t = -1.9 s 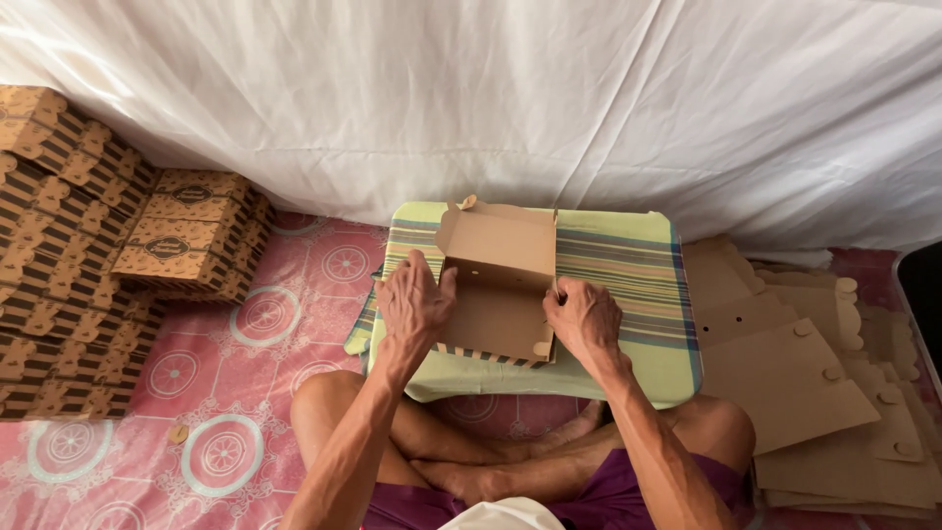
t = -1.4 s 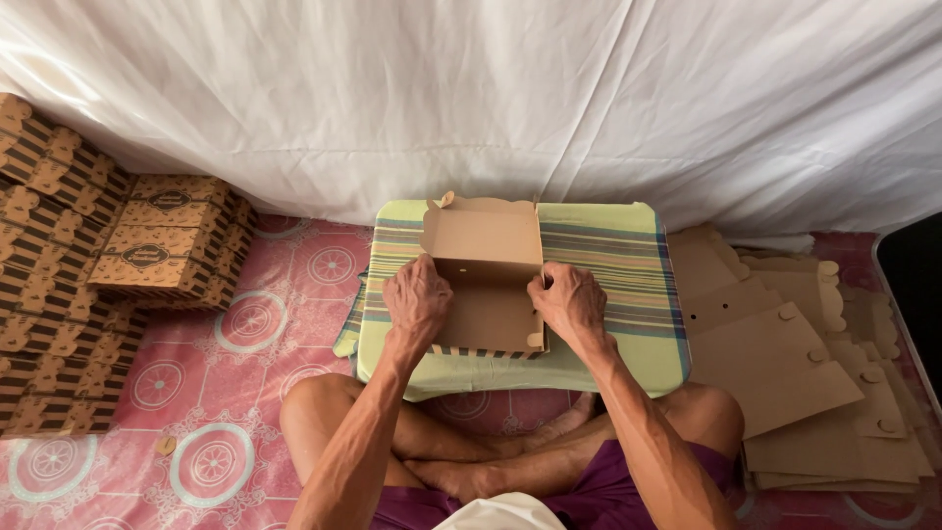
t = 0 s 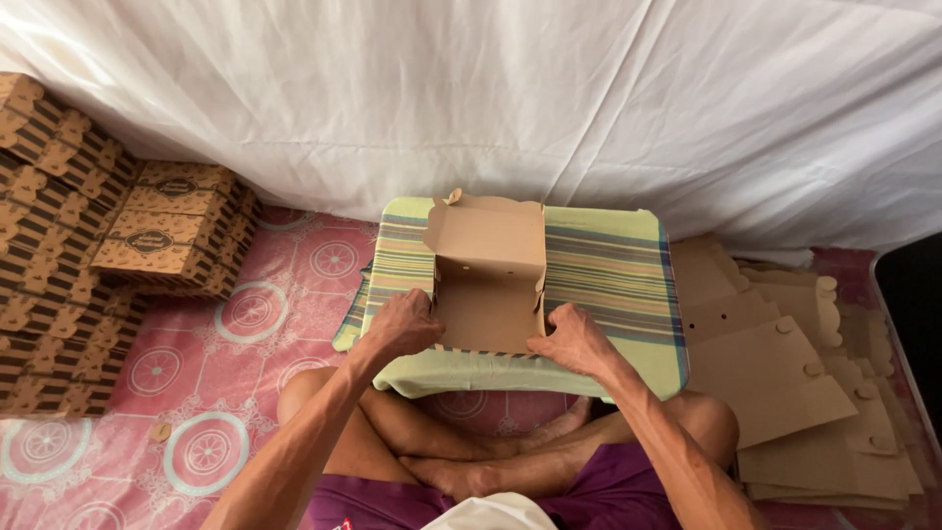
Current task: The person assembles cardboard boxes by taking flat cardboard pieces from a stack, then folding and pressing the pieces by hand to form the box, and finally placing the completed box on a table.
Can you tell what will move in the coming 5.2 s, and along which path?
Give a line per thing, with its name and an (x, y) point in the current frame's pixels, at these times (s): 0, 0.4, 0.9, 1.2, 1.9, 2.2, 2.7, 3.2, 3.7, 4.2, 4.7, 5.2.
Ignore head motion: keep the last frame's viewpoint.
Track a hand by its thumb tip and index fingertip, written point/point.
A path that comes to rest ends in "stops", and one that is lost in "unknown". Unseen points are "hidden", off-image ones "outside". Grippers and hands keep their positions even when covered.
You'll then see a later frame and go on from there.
brown cardboard box with patterned hinged lid: (489, 277) (487, 279) (491, 281) (491, 282) (492, 283) (493, 284) (493, 286) (495, 283) (491, 286) (501, 276) (517, 274) (517, 277)
left hand: (439, 324)/(419, 338) (444, 281)/(415, 300) (446, 283)/(435, 290) (447, 286)/(438, 294) (445, 290)/(438, 296) (451, 283)/(439, 295) (454, 283)/(435, 295) (454, 285)/(439, 298) (430, 216)/(414, 237) (425, 205)/(424, 222) (463, 244)/(464, 231) (451, 272)/(451, 238)
right hand: (522, 342)/(563, 347) (528, 284)/(564, 310) (536, 283)/(559, 298) (543, 283)/(559, 297) (534, 286)/(557, 302) (532, 285)/(551, 300) (527, 288)/(548, 298) (531, 286)/(556, 305) (538, 326)/(559, 325) (569, 335)/(567, 342) (592, 321)/(592, 326) (585, 248)/(599, 232)

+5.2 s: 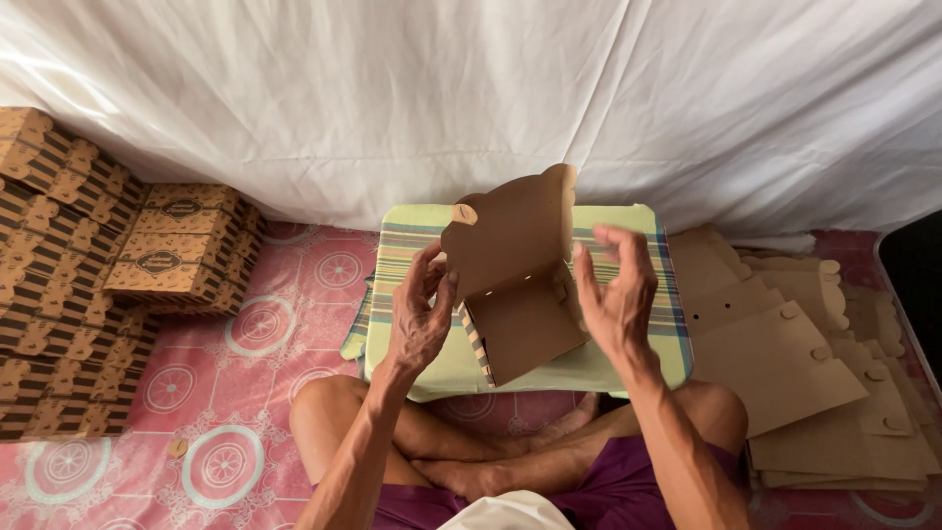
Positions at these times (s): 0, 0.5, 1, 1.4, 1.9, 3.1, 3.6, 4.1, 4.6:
brown cardboard box with patterned hinged lid: (517, 275) (517, 281) (517, 286) (515, 285) (529, 282) stops
left hand: (452, 273)/(450, 241) (441, 279)/(425, 210) (436, 264)/(460, 232) (440, 268)/(463, 238) (454, 284)/(472, 238) (456, 270)/(459, 274) (464, 273)/(465, 278) stops
right hand: (581, 243)/(594, 227) (574, 216)/(569, 177) (584, 220)/(563, 193) (594, 221)/(594, 188) (453, 271)/(464, 263) (474, 273)/(474, 273) stops

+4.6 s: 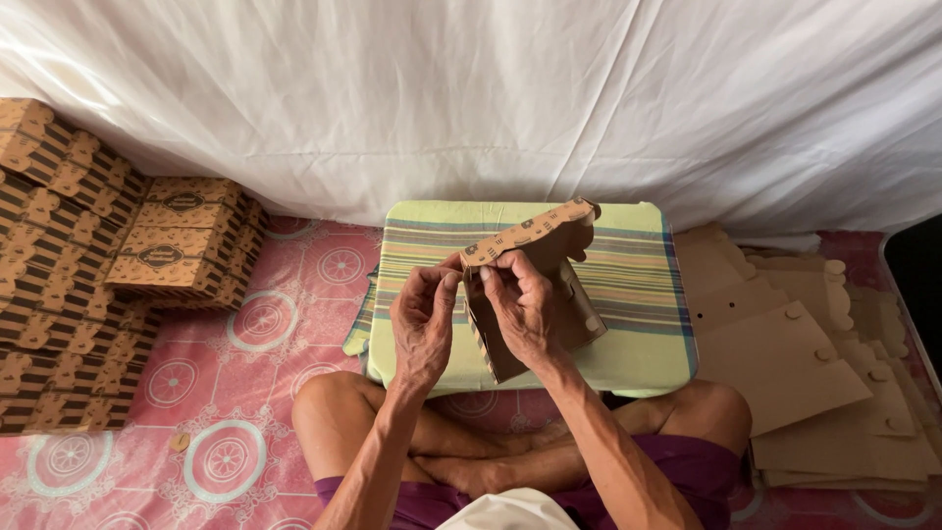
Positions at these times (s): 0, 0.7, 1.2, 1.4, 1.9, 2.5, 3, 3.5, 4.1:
brown cardboard box with patterned hinged lid: (536, 284) (534, 286) (536, 285) (537, 282) (525, 296) (495, 298) (497, 295) (496, 298) (485, 299)
left hand: (456, 274)/(464, 280) (466, 276)/(456, 266) (441, 282)/(454, 268) (453, 284)/(458, 263) (482, 305)/(464, 266) (437, 254)/(446, 246) (461, 280)/(426, 254) (565, 278)/(561, 271) (542, 287)/(540, 291)
right hand: (481, 269)/(481, 273) (457, 286)/(475, 276) (462, 270)/(471, 285) (468, 268)/(475, 280) (596, 280)/(596, 269) (566, 315)/(565, 308) (574, 257)/(579, 257) (575, 274)/(575, 273) (559, 281)/(560, 279)

